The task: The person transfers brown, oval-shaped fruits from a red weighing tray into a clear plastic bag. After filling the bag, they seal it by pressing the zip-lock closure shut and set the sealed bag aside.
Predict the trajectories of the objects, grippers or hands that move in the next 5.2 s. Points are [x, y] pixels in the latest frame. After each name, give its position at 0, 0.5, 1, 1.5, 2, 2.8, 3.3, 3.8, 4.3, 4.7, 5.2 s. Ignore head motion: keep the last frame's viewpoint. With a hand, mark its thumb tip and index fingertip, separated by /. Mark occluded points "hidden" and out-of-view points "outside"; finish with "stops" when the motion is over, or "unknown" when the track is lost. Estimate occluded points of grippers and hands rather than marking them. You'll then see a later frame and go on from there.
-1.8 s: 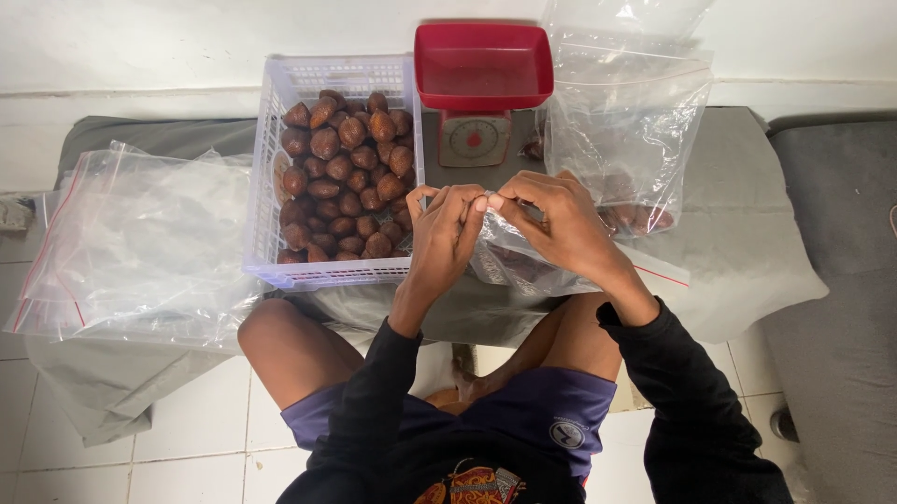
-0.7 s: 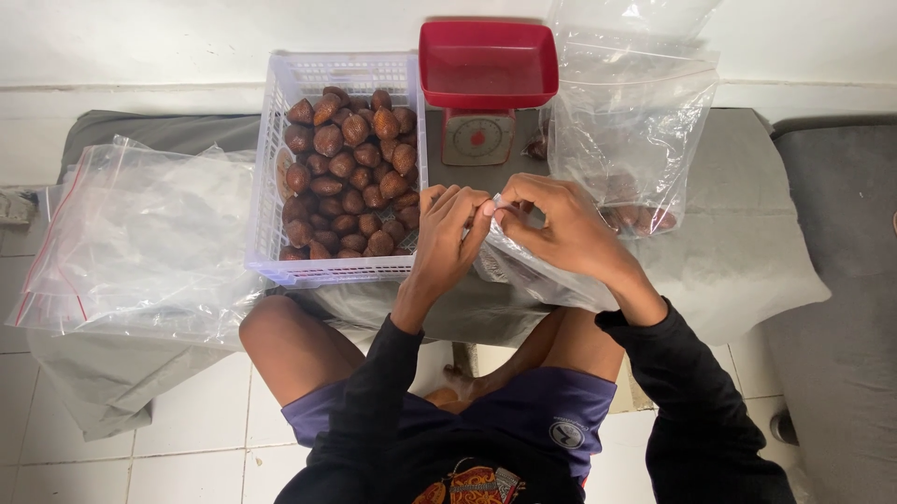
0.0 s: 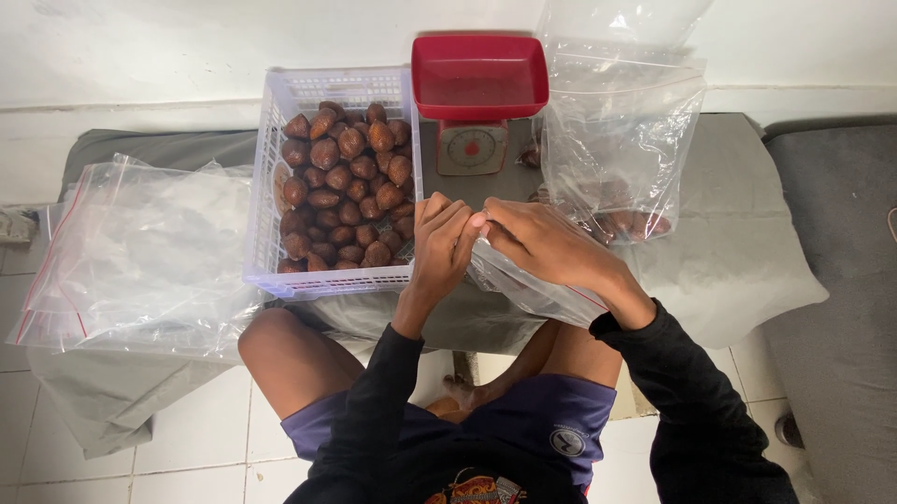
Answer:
left hand: [480, 215]/[476, 237] [483, 215]/[464, 241] [470, 214]/[460, 240] [484, 224]/[472, 240] [467, 218]/[472, 237] [476, 214]/[486, 211] [482, 213]/[484, 226] [483, 208]/[479, 238] [479, 210]/[471, 233] [472, 214]/[463, 239] [488, 218]/[480, 229]
right hand: [498, 233]/[481, 225] [486, 232]/[471, 230] [499, 244]/[490, 245] [497, 239]/[502, 245] [502, 237]/[497, 238] [501, 219]/[503, 228] [488, 218]/[492, 226] [487, 224]/[499, 239] [486, 228]/[503, 243] [493, 243]/[496, 252] [486, 231]/[494, 243]

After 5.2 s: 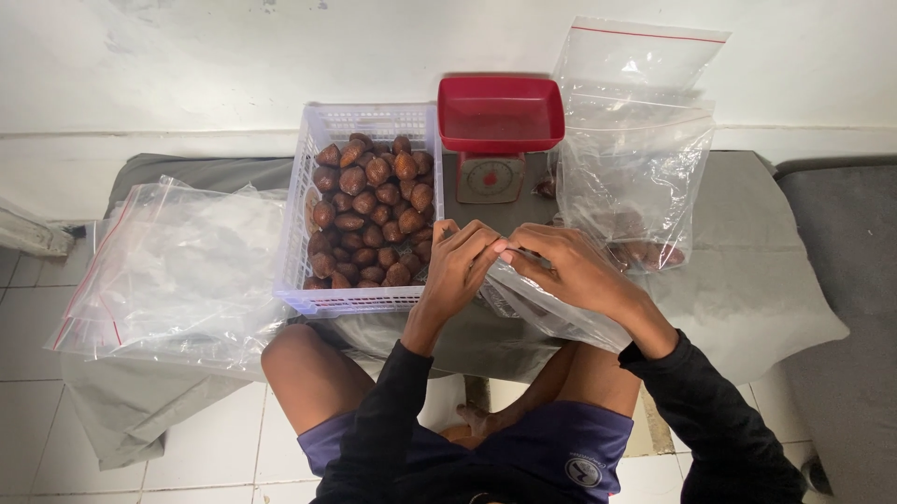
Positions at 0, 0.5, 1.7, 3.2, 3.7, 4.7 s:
clear zip-lock bag of brown fruits: [541, 302] [538, 302] [544, 302] [534, 293] [528, 286] [527, 277]
left hand: [509, 242]/[501, 252] [499, 239]/[495, 243] [522, 240]/[491, 253] [508, 232]/[480, 244] [499, 219]/[470, 235] [491, 212]/[462, 228]
right hand: [507, 254]/[514, 264] [514, 260]/[521, 270] [526, 261]/[540, 271] [542, 280]/[549, 284] [551, 281]/[555, 288] [567, 292]/[574, 303]

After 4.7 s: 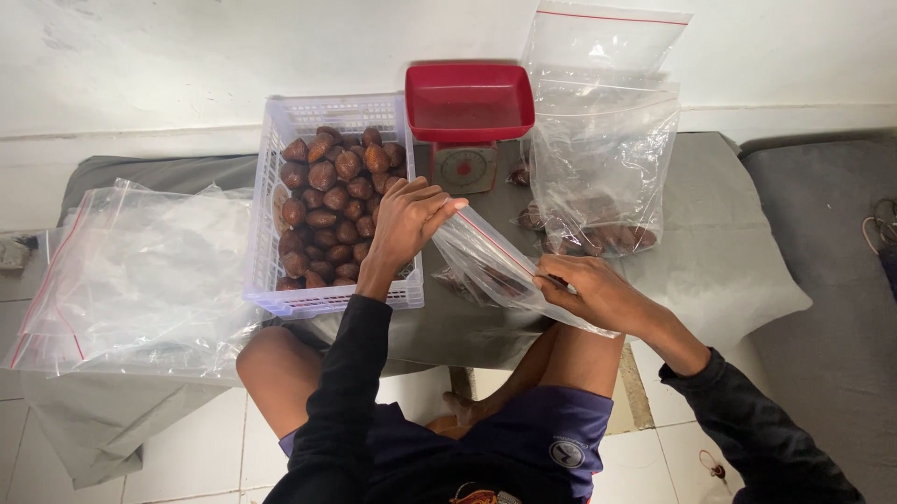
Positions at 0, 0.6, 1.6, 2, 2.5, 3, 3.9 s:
clear zip-lock bag of brown fruits: [502, 267] [498, 263] [498, 262] [500, 261] [502, 260] [508, 259] [522, 242]
left hand: [463, 203]/[434, 221] [458, 193]/[428, 214] [452, 191]/[423, 212] [454, 189]/[426, 210] [455, 187]/[427, 210] [455, 185]/[424, 208] [459, 160]/[421, 185]
right hand: [542, 280]/[549, 291] [547, 282]/[561, 293] [558, 286]/[575, 302] [574, 295]/[584, 310] [601, 310]/[584, 307] [611, 309]/[610, 318] [646, 293]/[659, 303]

